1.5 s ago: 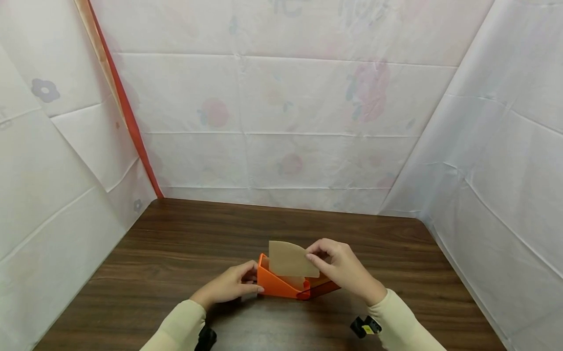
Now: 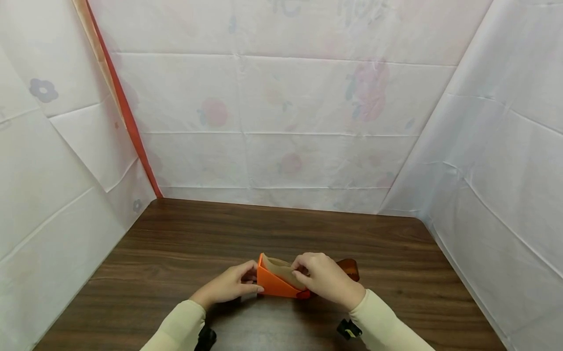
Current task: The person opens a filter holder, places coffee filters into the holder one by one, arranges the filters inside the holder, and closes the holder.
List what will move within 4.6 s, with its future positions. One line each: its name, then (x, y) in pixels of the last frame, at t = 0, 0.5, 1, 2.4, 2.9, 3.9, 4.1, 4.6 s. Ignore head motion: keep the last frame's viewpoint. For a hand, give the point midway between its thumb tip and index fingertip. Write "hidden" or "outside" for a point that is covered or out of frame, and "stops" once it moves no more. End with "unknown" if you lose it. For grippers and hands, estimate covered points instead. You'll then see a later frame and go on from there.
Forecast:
right hand: (285, 275) (283, 280) (284, 280) (288, 269) (291, 264) (303, 258) (308, 259) (327, 258)

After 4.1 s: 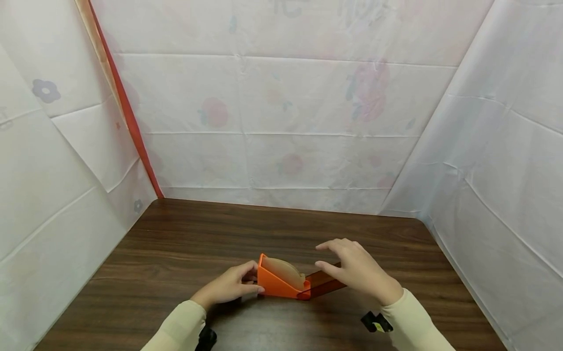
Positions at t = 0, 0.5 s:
right hand: (309, 259) (327, 258)

